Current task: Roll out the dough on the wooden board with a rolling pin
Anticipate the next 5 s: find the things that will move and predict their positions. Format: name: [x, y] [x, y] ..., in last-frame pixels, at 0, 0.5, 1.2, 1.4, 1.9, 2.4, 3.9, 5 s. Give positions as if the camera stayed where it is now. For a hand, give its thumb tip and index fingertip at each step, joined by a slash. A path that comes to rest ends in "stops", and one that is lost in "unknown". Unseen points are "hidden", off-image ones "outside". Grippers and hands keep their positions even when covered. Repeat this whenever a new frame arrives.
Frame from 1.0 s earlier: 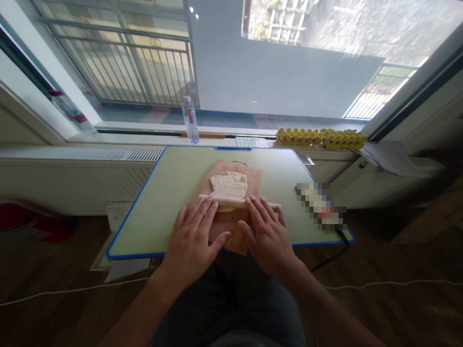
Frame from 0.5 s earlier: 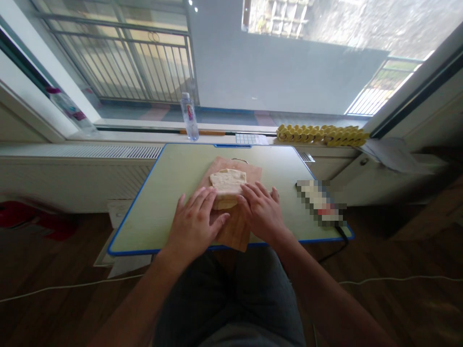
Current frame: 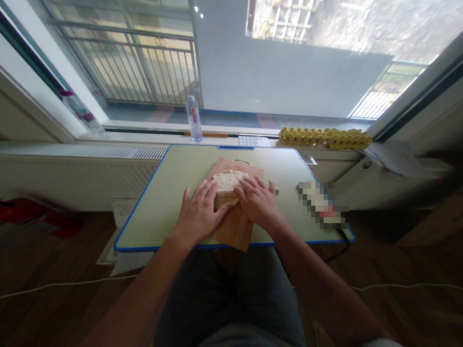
wooden rolling pin: [230, 192] [231, 195] [233, 202] [234, 208] [233, 207] [233, 207] [231, 202] [222, 188]
left hand: [229, 202]/[219, 183] [229, 212]/[220, 189] [231, 217]/[220, 193] [230, 230]/[219, 200] [230, 227]/[220, 200] [233, 220]/[221, 195] [226, 219]/[216, 197] [217, 192]/[206, 181]
right hand: [236, 187]/[238, 180] [240, 198]/[241, 185] [240, 207]/[241, 192] [241, 219]/[241, 201] [241, 219]/[241, 200] [242, 210]/[241, 195] [240, 207]/[245, 188] [219, 175]/[223, 166]

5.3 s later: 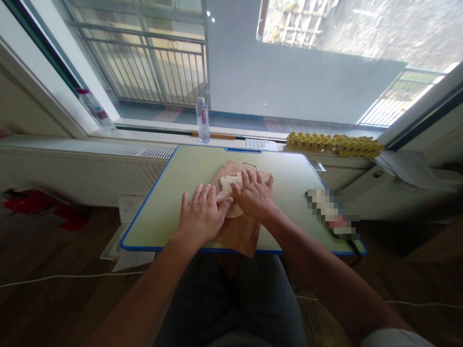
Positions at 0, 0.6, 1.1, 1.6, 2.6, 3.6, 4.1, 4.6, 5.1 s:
wooden rolling pin: [228, 193] [225, 178] [226, 180] [226, 181] [224, 179] [226, 176] stops
left hand: [228, 198]/[216, 186] [215, 171]/[212, 168] [214, 174]/[214, 168] [216, 174]/[217, 172] [215, 174]/[213, 170] [217, 165]/[216, 169] [217, 157]/[217, 159] [220, 162]/[220, 165] [219, 162]/[219, 165]
right hand: [233, 182]/[243, 170] [228, 172]/[231, 161] [229, 174]/[231, 162] [227, 176]/[229, 165] [225, 165]/[228, 160] [228, 167]/[228, 163] [226, 159]/[231, 153] [226, 164]/[229, 159] [225, 165]/[227, 163]

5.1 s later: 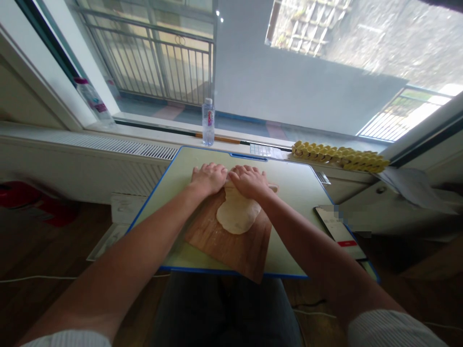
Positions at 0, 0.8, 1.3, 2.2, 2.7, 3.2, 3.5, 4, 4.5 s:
wooden rolling pin: [232, 182] [241, 215] [243, 213] [230, 215] [259, 216] [258, 223] [261, 211] [264, 221] [263, 211]
flattened dough: [238, 208] [238, 208] [238, 208] [241, 215] [254, 226] stops
wooden cutting board: [234, 224] [234, 224] [234, 224] [241, 227] [251, 235] stops
left hand: [225, 170]/[224, 172] [220, 221]/[221, 204] [204, 227]/[199, 208] [213, 285]/[205, 269] [228, 254]/[228, 231] [244, 229]/[238, 204] [247, 205]/[244, 189] [246, 230]/[243, 204] [249, 213]/[245, 191]
right hand: [231, 173]/[232, 170] [230, 242]/[239, 214] [256, 224]/[254, 216] [253, 215]/[250, 214] [278, 226]/[277, 219] [277, 231]/[276, 217] [277, 208]/[276, 201] [256, 244]/[263, 218] [256, 220]/[265, 199]

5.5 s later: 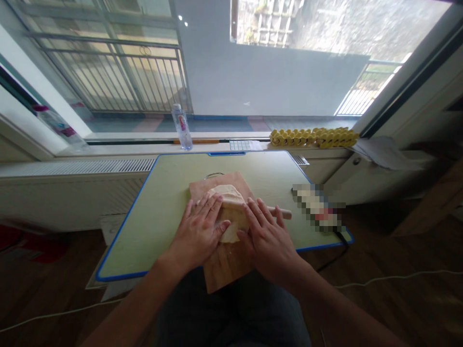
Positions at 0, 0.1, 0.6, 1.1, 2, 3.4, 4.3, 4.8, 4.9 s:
wooden rolling pin: [243, 208] [243, 209] [245, 199] [245, 196] [245, 193] [243, 190] [243, 187] [246, 201] [247, 201]
left hand: [229, 221]/[223, 197] [228, 223]/[223, 199] [234, 200]/[230, 184] [236, 188]/[233, 178] [234, 193]/[230, 179] [236, 185]/[236, 176] [238, 182]/[242, 177] [233, 216]/[231, 195] [233, 212]/[231, 193]
right hand: [240, 230]/[243, 205] [240, 234]/[243, 208] [242, 216]/[243, 197] [234, 210]/[243, 189] [230, 205]/[244, 186] [232, 204]/[240, 185] [233, 198]/[243, 178] [232, 238]/[240, 208] [232, 232]/[240, 204]

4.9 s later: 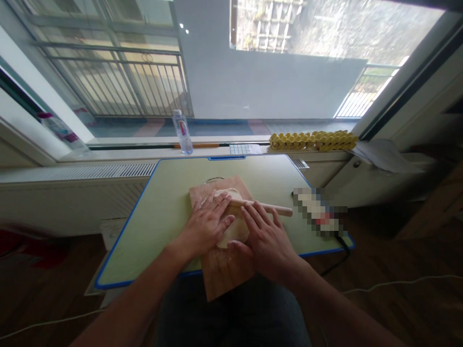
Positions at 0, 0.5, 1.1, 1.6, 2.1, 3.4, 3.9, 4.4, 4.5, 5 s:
wooden rolling pin: [246, 205] [239, 193] [228, 219] [215, 207] [215, 213] [194, 200] [203, 189] [264, 198] stops
left hand: [232, 218]/[230, 197] [237, 187]/[234, 179] [218, 226]/[216, 212] [212, 216]/[209, 200] [215, 239]/[214, 218] [198, 207]/[198, 195] [202, 190]/[202, 183] [210, 198]/[208, 197] stops
right hand: [231, 238]/[239, 209] [240, 192]/[240, 180] [238, 220]/[235, 204] [218, 205]/[221, 188] [222, 214]/[226, 194] [199, 185]/[202, 177] [224, 187]/[225, 181] [260, 193]/[265, 197] [260, 196]/[266, 198] [227, 191]/[223, 183]

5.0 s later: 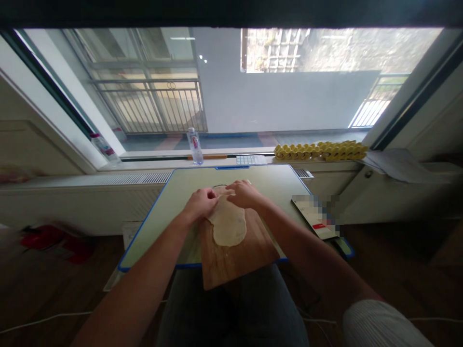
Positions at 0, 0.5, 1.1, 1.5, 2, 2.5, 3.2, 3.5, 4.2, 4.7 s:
left hand: [217, 200]/[215, 201] [223, 199]/[219, 196] [221, 201]/[221, 204] [221, 199]/[220, 201] [212, 208]/[209, 211] [215, 204]/[211, 208] [217, 207]/[207, 213] [217, 208]/[212, 211] [219, 203]/[211, 208] [220, 201]/[215, 205]
right hand: [229, 196]/[226, 189] [225, 195]/[224, 196] [229, 200]/[230, 200] [229, 199]/[231, 200] [232, 198]/[236, 201] [231, 202]/[235, 201] [233, 203]/[236, 203] [235, 201]/[238, 202] [232, 198]/[237, 199] [237, 203]/[240, 205]

